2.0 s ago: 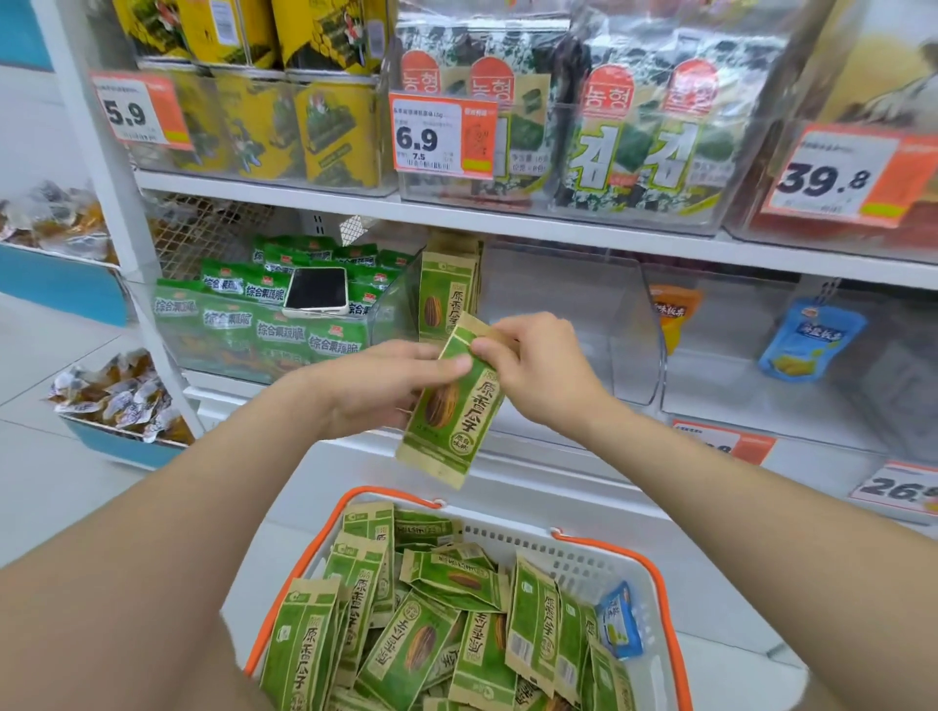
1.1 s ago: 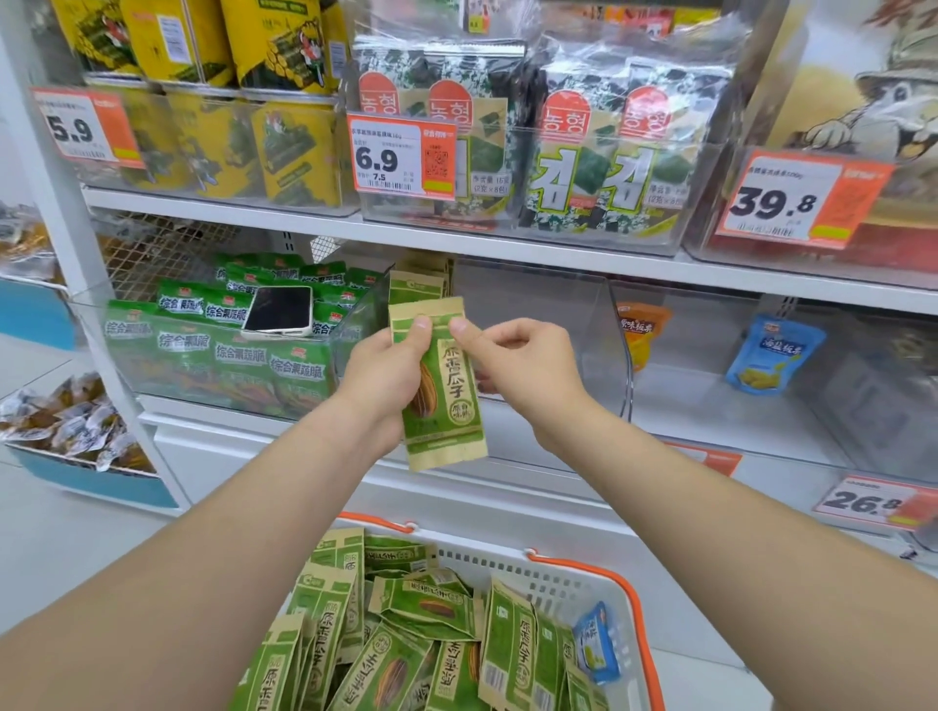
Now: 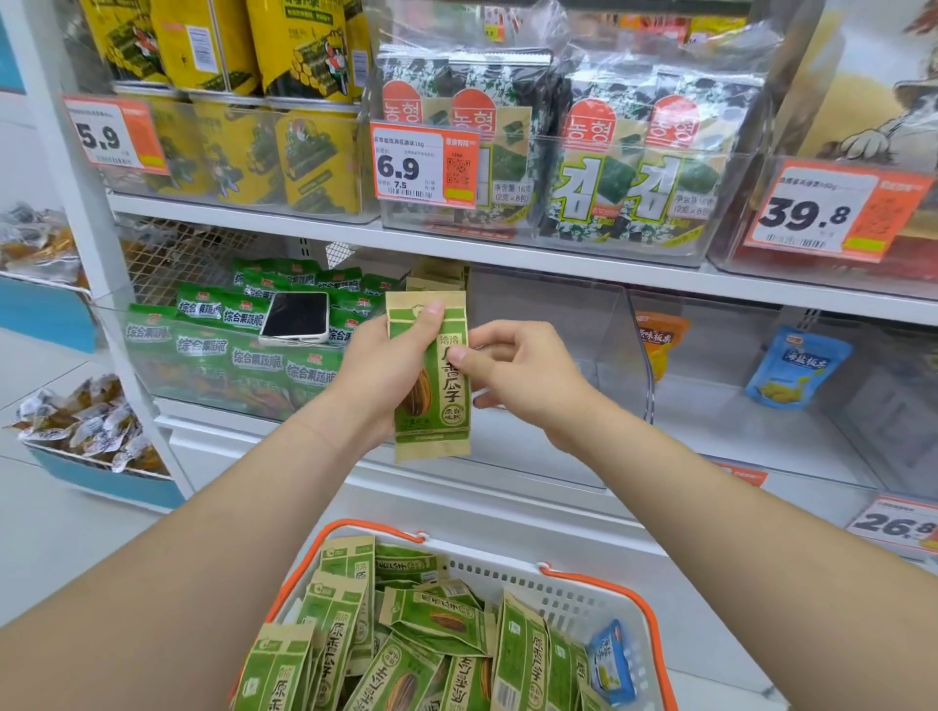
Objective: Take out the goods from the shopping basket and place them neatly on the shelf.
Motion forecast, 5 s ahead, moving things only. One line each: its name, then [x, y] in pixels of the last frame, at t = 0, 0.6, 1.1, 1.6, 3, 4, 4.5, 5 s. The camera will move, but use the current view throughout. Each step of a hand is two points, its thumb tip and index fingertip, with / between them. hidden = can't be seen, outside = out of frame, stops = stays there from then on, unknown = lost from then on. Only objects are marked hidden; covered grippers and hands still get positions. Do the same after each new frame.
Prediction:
green sunflower seed packet: [429, 375] [438, 341] [424, 334] [424, 330] [424, 332] [418, 320] stops
green sunflower seed packet: [273, 671] [273, 671] [273, 671] [273, 671] [273, 671] outside [299, 625] [380, 471]
left hand: [432, 298]/[449, 324] [418, 379]/[403, 400] [422, 375]/[384, 409] [420, 374]/[388, 404] [418, 372]/[391, 406] [367, 500]/[358, 501] [329, 488]/[350, 497] [435, 454]/[438, 426]
right hand: [455, 349]/[457, 351] [455, 335]/[460, 340] [437, 329]/[449, 331] [432, 321]/[453, 320] [436, 344]/[456, 352] [310, 685]/[266, 660] [331, 568]/[318, 564] [416, 370]/[416, 370]

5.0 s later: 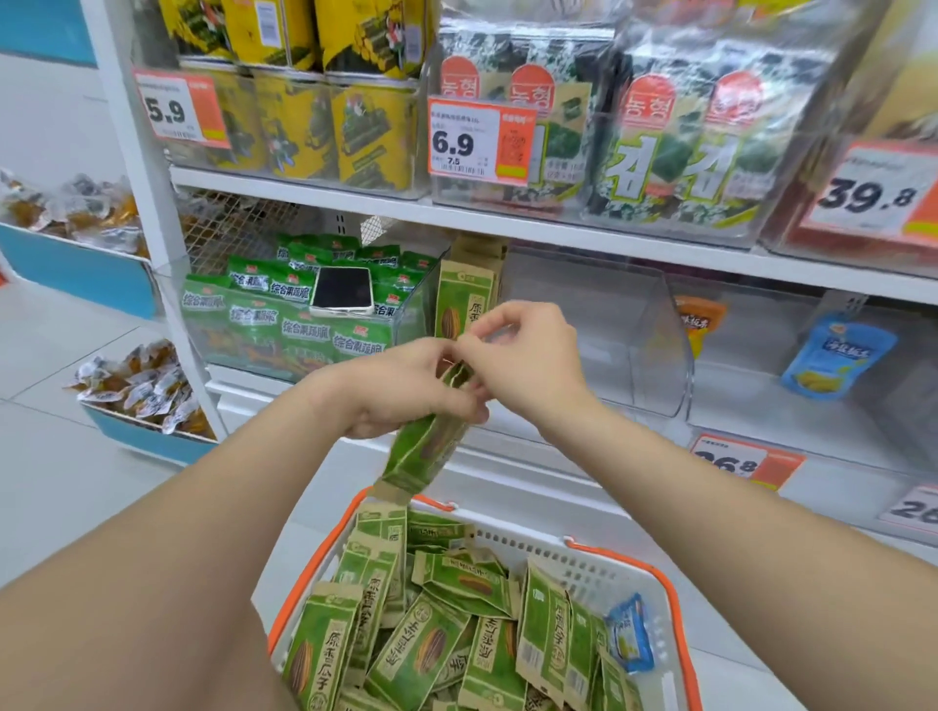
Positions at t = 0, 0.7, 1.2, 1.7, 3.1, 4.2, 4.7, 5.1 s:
green sunflower seed packet: [428, 437] [465, 385] [473, 278] [463, 324] [453, 310] [452, 302] stops
green sunflower seed packet: [466, 583] [466, 583] [466, 583] [466, 583] [466, 583] [436, 565] [457, 504] [473, 419]
left hand: [483, 423]/[484, 396] [468, 315]/[483, 341] [400, 244]/[449, 288] [445, 388]/[432, 391] [463, 443]/[452, 443] [429, 463]/[423, 465] [435, 437]/[406, 448] [436, 358]/[436, 388]
right hand: [466, 342]/[466, 342] [492, 330]/[504, 337] [499, 253]/[511, 290] [483, 310]/[496, 331] [465, 329]/[491, 337] [471, 601]/[472, 603] [458, 479]/[456, 447] [465, 353]/[463, 366]

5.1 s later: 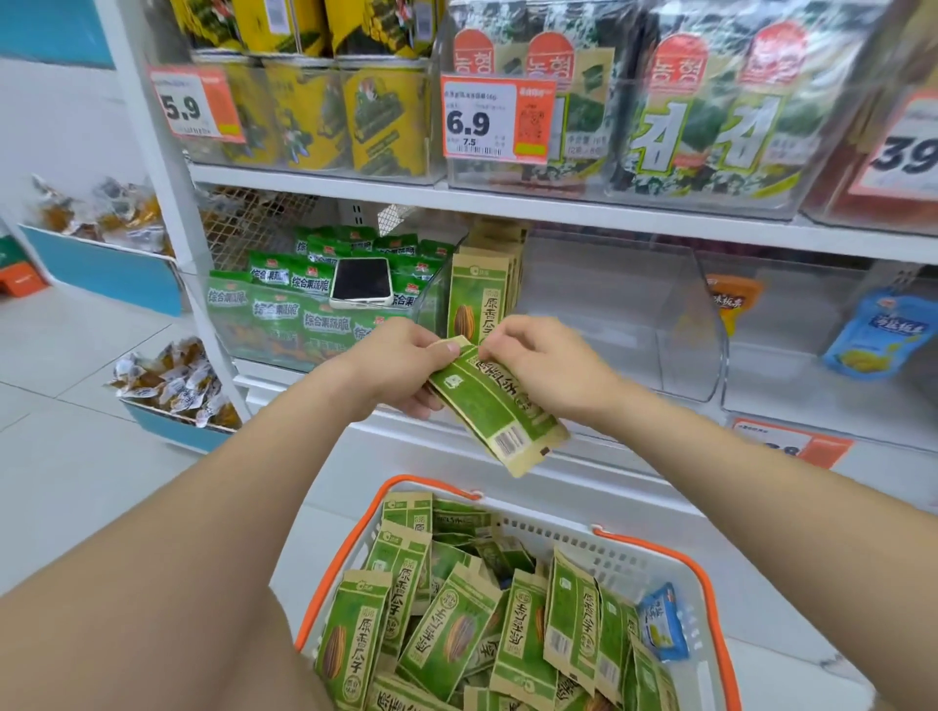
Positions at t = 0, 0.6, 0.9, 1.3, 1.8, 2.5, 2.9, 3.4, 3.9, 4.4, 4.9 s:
green sunflower seed packet: [495, 408] [499, 349] [459, 372] [477, 322] [489, 301] [477, 308] [472, 308] [467, 309] [468, 312] [472, 307] [473, 317]
left hand: [457, 346]/[457, 377] [456, 286]/[476, 321] [471, 294]/[452, 336] [469, 261]/[483, 306] [428, 311]/[451, 295] [442, 331]/[462, 310] [436, 332]/[457, 338] [451, 347]/[450, 352] [449, 358]/[454, 345] [453, 361]/[454, 342] [450, 359]/[451, 351]
right hand: [486, 340]/[484, 354] [493, 339]/[475, 332] [478, 323]/[486, 339] [473, 284]/[497, 293] [492, 292]/[504, 284] [471, 313]/[486, 303] [474, 341]/[486, 314] [477, 343]/[497, 313] [471, 338]/[501, 316] [480, 341]/[498, 330] [491, 336]/[503, 346]

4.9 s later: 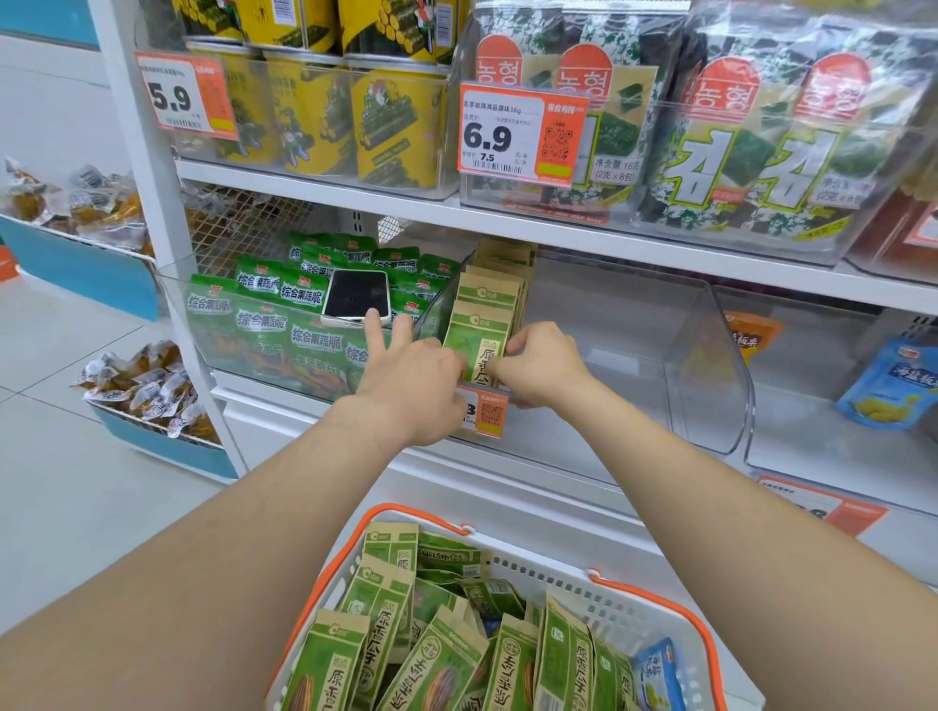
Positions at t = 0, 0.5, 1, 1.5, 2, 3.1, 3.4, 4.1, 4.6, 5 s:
green sunflower seed packet: [564, 657] [564, 657] [564, 657] [557, 628] [530, 510] [523, 359] [531, 302] [482, 348] stops
left hand: [450, 390]/[451, 380] [461, 462]/[459, 450] [519, 626]/[505, 599] [503, 584]/[544, 561] [531, 535]/[525, 511] [520, 271]/[531, 306] [522, 224]/[535, 260] [449, 363]/[466, 302] [454, 364]/[468, 289] [472, 341]/[474, 308]
right hand: [495, 366]/[507, 377] [506, 448]/[510, 463] outside/[514, 696] [596, 639]/[563, 598] [594, 478]/[569, 461] [549, 296]/[537, 300] [578, 256]/[581, 296] [481, 357]/[487, 367] [474, 361]/[500, 372] [502, 360]/[512, 358]

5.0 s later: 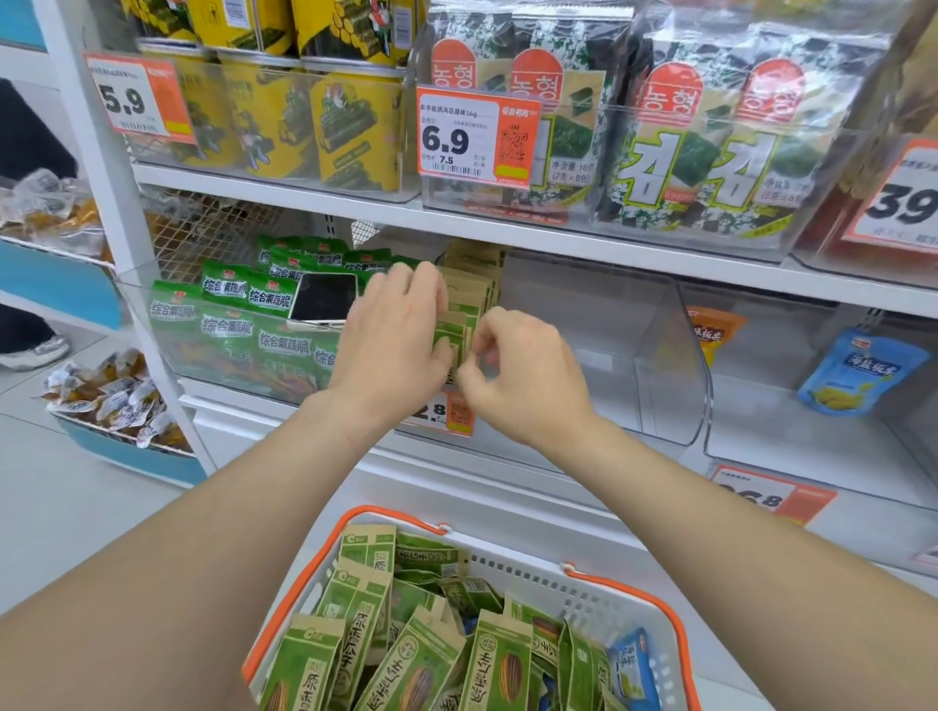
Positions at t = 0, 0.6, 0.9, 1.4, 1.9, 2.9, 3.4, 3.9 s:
green sunflower seed packet: [451, 344] [421, 358] [421, 358] [421, 358] hidden hidden hidden hidden
green sunflower seed packet: [498, 666] [498, 666] [500, 692] [442, 551] [474, 448] [473, 323] [435, 343] [440, 344]
left hand: [438, 342]/[438, 310] [446, 578]/[424, 586] [470, 582]/[451, 584] [437, 526]/[409, 535] [461, 372]/[463, 369] [395, 367]/[425, 328] [390, 354]/[403, 303] [409, 368]/[425, 345]
right hand: [467, 360]/[478, 358] [512, 643]/[470, 624] [512, 707]/[463, 687] [418, 588]/[463, 530] [472, 399]/[494, 414] [500, 326]/[514, 317] [446, 348]/[456, 342] [458, 367]/[472, 344]

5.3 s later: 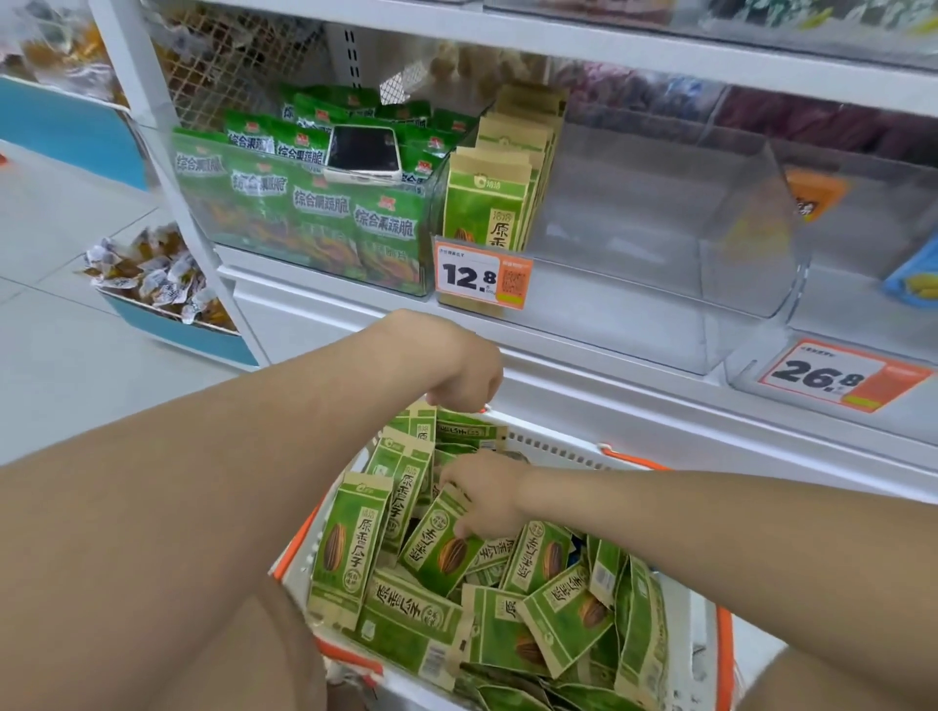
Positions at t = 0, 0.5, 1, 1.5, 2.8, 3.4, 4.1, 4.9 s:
green sunflower seed packet: [444, 538] [491, 419] [523, 379] [577, 218] [500, 207] [502, 207] [512, 196] [485, 205]
left hand: [466, 390]/[467, 398] [473, 416]/[457, 364] [546, 310]/[531, 319] [502, 130]/[498, 210] [452, 211]/[463, 161] [463, 225]/[476, 160] [544, 244]/[499, 152] [568, 512]/[543, 486]
right hand: [457, 531]/[460, 501] [536, 432]/[519, 408] [523, 394]/[514, 403] [607, 176]/[614, 240] [484, 234]/[530, 202] [543, 182]/[533, 197] [534, 154]/[497, 208] [666, 547]/[649, 543]

